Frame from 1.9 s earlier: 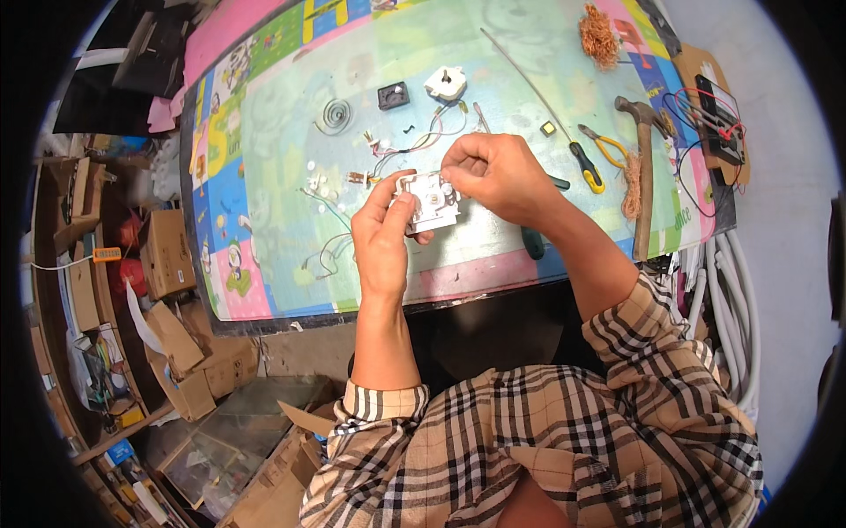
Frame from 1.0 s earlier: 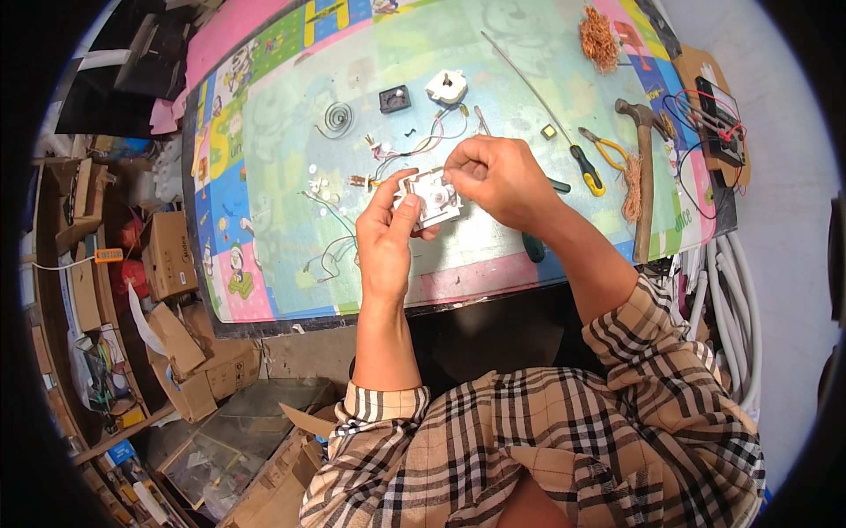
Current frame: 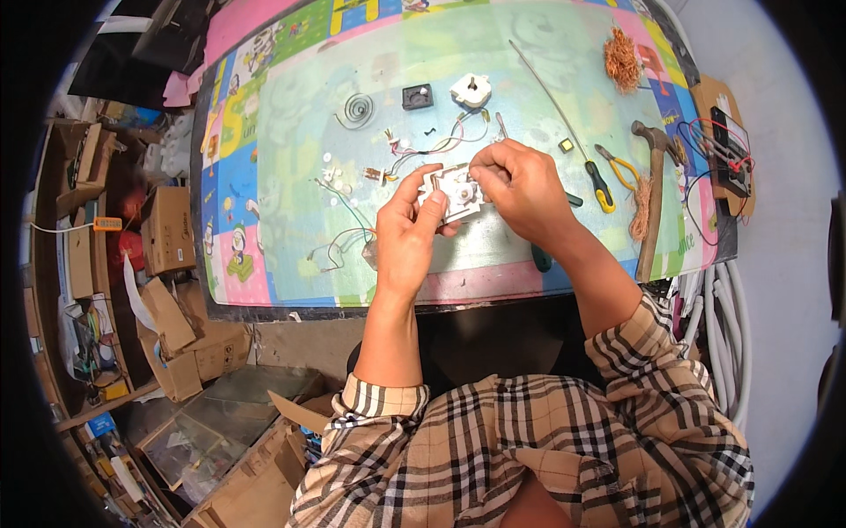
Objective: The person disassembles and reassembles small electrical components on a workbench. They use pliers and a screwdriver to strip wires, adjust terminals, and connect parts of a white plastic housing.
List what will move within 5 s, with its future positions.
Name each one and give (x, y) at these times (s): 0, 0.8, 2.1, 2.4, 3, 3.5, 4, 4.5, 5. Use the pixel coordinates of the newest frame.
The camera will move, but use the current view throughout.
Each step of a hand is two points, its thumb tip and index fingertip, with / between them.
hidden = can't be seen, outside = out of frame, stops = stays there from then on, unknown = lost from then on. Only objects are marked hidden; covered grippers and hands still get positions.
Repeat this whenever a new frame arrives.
white plastic timer housing: (456, 193) (460, 193) (434, 172) (441, 172) (441, 173) (445, 175) (437, 177) (433, 169) (441, 179)
copper contact strip: (453, 169) (458, 169) hidden hidden hidden hidden hidden hidden (424, 187)
left hand: (441, 191)/(444, 169) (447, 190)/(450, 173) (418, 183)/(428, 167) (434, 186)/(437, 167) (448, 194)/(434, 167) (438, 189)/(446, 174) (424, 195)/(435, 165) (419, 192)/(427, 166) (435, 198)/(441, 176)
right hand: (480, 172)/(481, 172) (480, 173)/(484, 172) (465, 177)/(468, 162) (457, 190)/(461, 161) (459, 190)/(465, 167) (458, 187)/(466, 166) (465, 180)/(465, 166) (453, 201)/(454, 195) (460, 199)/(462, 197)

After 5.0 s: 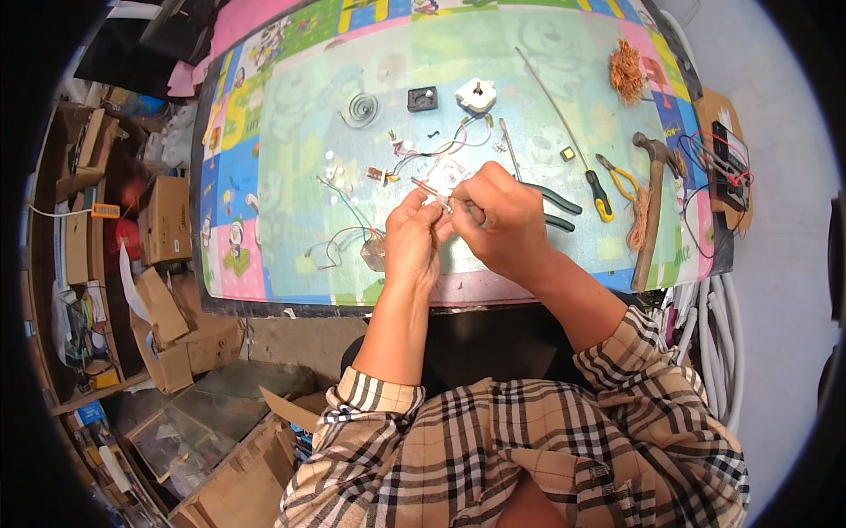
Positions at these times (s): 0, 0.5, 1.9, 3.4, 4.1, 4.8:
white plastic timer housing: (443, 182) (428, 171) (430, 173) (471, 178) (575, 134) (557, 143)
dark gray plastic cover: (422, 98) (422, 98) (422, 98) (422, 98) (425, 102) (376, 141)
copper contact strip: (427, 189) (445, 165) hidden hidden (442, 222) (442, 222)
left hand: (436, 201)/(443, 179) (418, 193)/(423, 170) (414, 196)/(420, 170) (441, 194)/(465, 177) (420, 118)/(415, 92) (330, 138)/(384, 126)
right hand: (462, 203)/(464, 201) (475, 178)/(476, 177) (469, 183)/(467, 153) (478, 206)/(459, 159) (590, 150)/(551, 109) (586, 162)/(537, 118)

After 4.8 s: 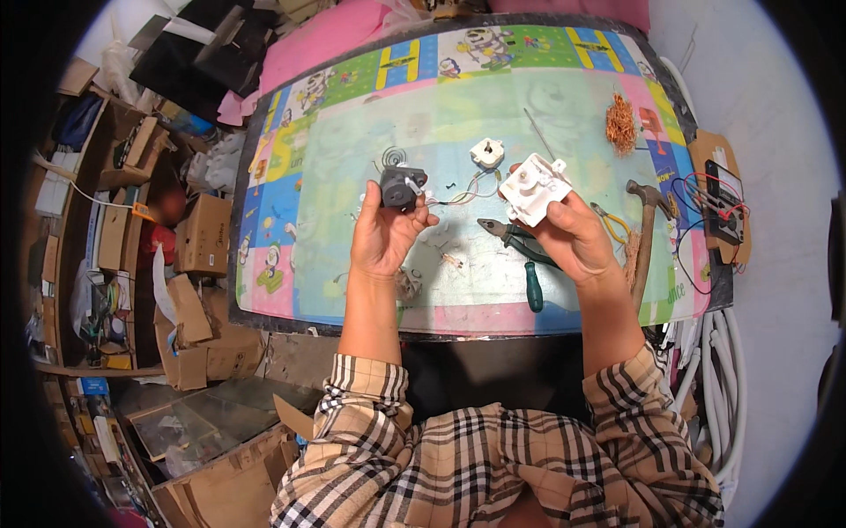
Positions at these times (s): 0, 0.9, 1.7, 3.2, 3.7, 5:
white plastic timer housing: (534, 189) (473, 218) (477, 227) (458, 231) (455, 236) (471, 215)
dark gray plastic cover: (400, 186) (429, 229) (429, 237) (429, 234) (429, 233) (425, 226)
left hand: (366, 181)/(408, 175) (452, 254)/(433, 207) (453, 264)/(437, 209) (441, 244)/(442, 221) (443, 248)/(441, 223) (439, 247)/(436, 209)
right hand: (553, 201)/(522, 171) (476, 240)/(467, 195) (490, 231)/(465, 210) (461, 240)/(459, 218) (458, 250)/(459, 220) (470, 236)/(470, 203)

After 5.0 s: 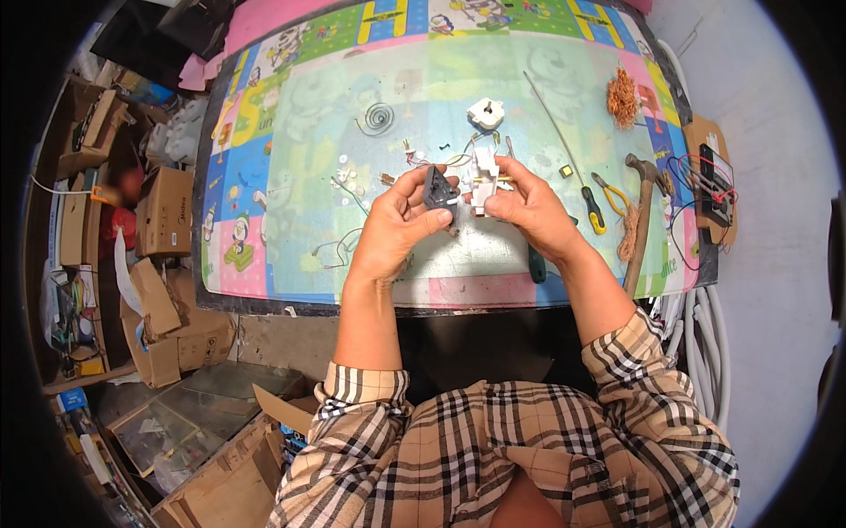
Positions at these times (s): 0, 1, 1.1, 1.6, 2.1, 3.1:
dark gray plastic cover: (438, 189) (441, 180) (439, 179) (433, 177) (432, 176) (423, 176)
left hand: (451, 214)/(442, 170) (454, 199)/(425, 153) (451, 200)/(419, 160) (439, 201)/(414, 162) (442, 203)/(405, 153) (430, 199)/(398, 151)
right hand: (487, 201)/(480, 165) (492, 195)/(480, 161) (489, 196)/(479, 159) (485, 203)/(491, 158) (487, 203)/(504, 157) (491, 202)/(508, 142)

